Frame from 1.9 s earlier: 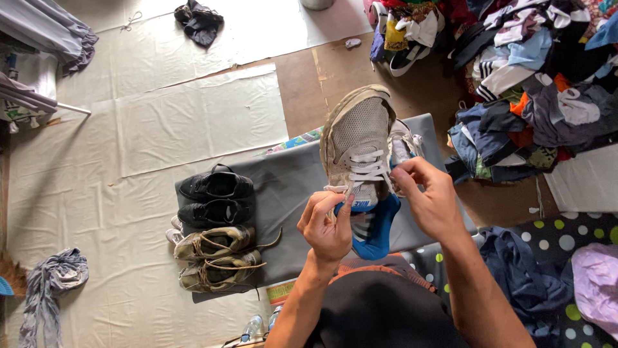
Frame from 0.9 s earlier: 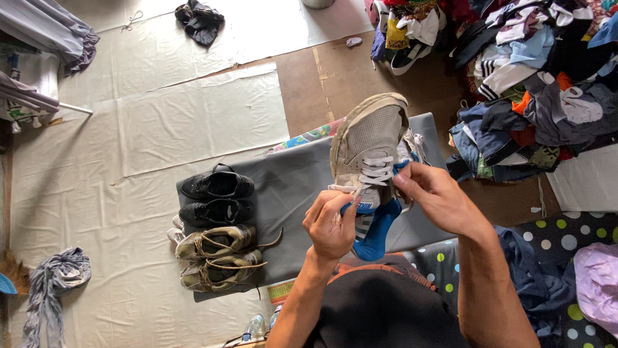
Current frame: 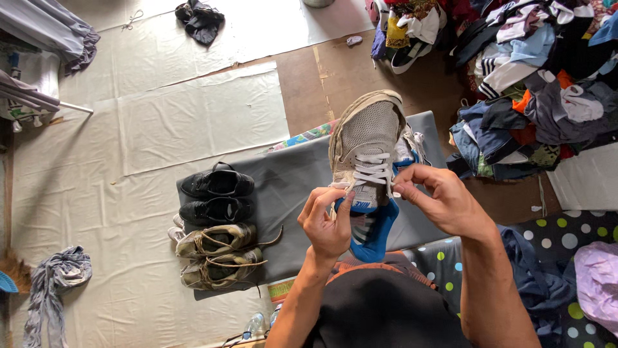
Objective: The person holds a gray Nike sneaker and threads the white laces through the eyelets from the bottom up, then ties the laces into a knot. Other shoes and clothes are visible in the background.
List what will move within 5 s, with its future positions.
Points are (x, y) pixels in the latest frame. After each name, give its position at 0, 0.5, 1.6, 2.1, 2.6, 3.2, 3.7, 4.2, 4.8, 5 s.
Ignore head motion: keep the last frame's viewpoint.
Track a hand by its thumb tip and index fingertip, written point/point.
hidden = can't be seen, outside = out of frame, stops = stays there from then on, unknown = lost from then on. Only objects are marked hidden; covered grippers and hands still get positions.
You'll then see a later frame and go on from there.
gray Nike sneaker with blue lining: (368, 171) (358, 167) (344, 160) (329, 156) (353, 162) (353, 164) (357, 166) (362, 164) (368, 162) (377, 157)
white shoelace: (373, 171) (364, 166) (351, 158) (357, 154) (355, 156) (356, 157) (359, 160) (369, 164) (371, 165) (373, 166)
left hand: (352, 194)/(343, 193) (351, 190)/(340, 189) (326, 184)/(321, 179) (316, 181)/(313, 176) (334, 184)/(330, 176) (341, 189)/(337, 180) (345, 188)/(339, 179) (350, 192)/(349, 184) (333, 184)/(342, 183) (285, 190)/(291, 191)
right hand: (397, 188)/(395, 193) (377, 189)/(384, 196) (424, 166)/(422, 186) outside/(591, 155) (356, 185)/(358, 178) (350, 185)/(353, 177) (369, 189)/(374, 160) (394, 167)/(392, 150) (399, 167)/(402, 149) (410, 165)/(413, 146)

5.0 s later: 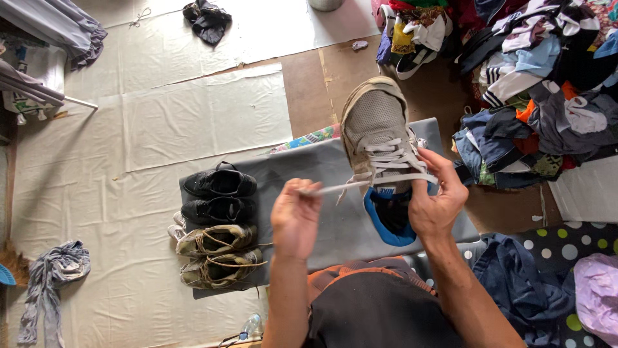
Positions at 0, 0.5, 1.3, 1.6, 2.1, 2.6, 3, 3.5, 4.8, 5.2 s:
gray Nike sneaker with blue lining: (384, 159) (380, 164) (382, 185) (380, 188) (376, 190) (382, 181) (386, 178) (375, 180) (362, 178) (356, 180)
white shoelace: (380, 168) (381, 168) (385, 181) (382, 184) (377, 183) (377, 180) (381, 178) (383, 168) (363, 169) (359, 169)
left hand: (292, 188)/(298, 190) (313, 190)/(310, 188) (373, 208)/(369, 210) (363, 204)/(364, 208) (370, 204)/(365, 205) (327, 199)/(333, 207) (256, 208)/(264, 214) (368, 185)/(377, 181) (374, 188)/(372, 181) (375, 184)/(373, 178)
right hand: (418, 168)/(421, 150) (413, 172)/(415, 154) (413, 188)/(409, 171) (410, 189)/(407, 173) (402, 188)/(402, 179) (409, 179)/(409, 170) (412, 176)/(413, 168) (401, 177)/(400, 170) (390, 185)/(385, 177) (390, 188)/(381, 177)

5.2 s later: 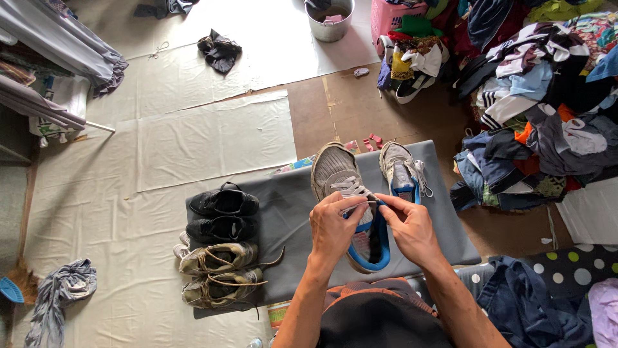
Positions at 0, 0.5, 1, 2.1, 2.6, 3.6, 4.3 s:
gray Nike sneaker with blue lining: (350, 200) (347, 200) (351, 201) (334, 189) (343, 192) (342, 192) (340, 183)
white shoelace: (351, 189) (347, 189) (352, 188) (343, 187) (345, 187) (348, 188) (340, 180)
left hand: (366, 204)/(364, 199) (366, 205)/(363, 201) (371, 208)/(366, 200) (326, 208)/(295, 186) (330, 209)/(323, 205) (329, 210)/(320, 208) (329, 204)/(320, 204)
right hand: (382, 208)/(374, 198) (379, 208)/(372, 197) (382, 205)/(379, 197) (481, 176)/(480, 175) (378, 199)/(375, 185) (391, 188)/(388, 192) (362, 207)/(371, 183)

